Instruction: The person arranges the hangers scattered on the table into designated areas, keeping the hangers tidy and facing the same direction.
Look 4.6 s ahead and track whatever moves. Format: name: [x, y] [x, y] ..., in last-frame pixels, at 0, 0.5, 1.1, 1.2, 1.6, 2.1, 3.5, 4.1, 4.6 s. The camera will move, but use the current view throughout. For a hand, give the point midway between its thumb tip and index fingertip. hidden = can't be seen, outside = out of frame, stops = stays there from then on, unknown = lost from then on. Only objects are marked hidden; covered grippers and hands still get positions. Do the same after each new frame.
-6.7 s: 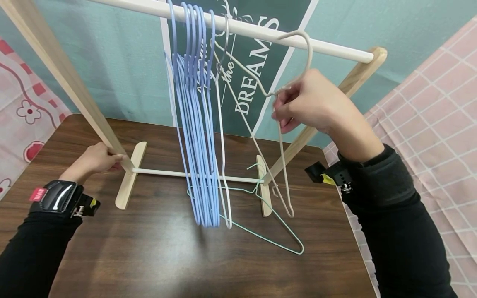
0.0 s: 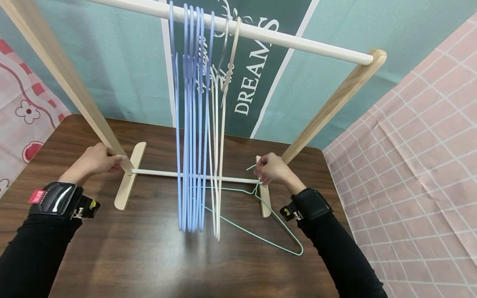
mint green wire hanger: [251, 211] [251, 211] [251, 211] [251, 211] [251, 211] [251, 211] [250, 205] [252, 200] [252, 202]
right hand: [262, 174] [263, 186] [264, 194] [264, 194] [264, 196] [263, 196] [267, 195] [268, 193] [263, 193]

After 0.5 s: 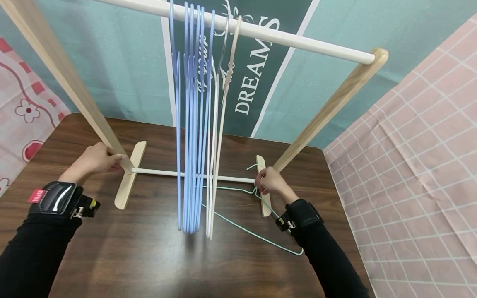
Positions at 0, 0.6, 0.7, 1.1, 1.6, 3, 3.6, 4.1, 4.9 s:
mint green wire hanger: [251, 210] [252, 210] [252, 210] [251, 211] [251, 210] [250, 205] [253, 200] [253, 201] [262, 186]
right hand: [263, 186] [265, 194] [264, 194] [264, 196] [264, 195] [267, 194] [268, 193] [263, 193] [267, 179]

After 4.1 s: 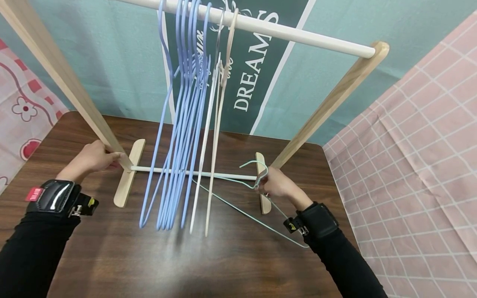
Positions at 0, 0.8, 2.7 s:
mint green wire hanger: [252, 199] [261, 184] hidden
right hand: [263, 190] [266, 177] unknown

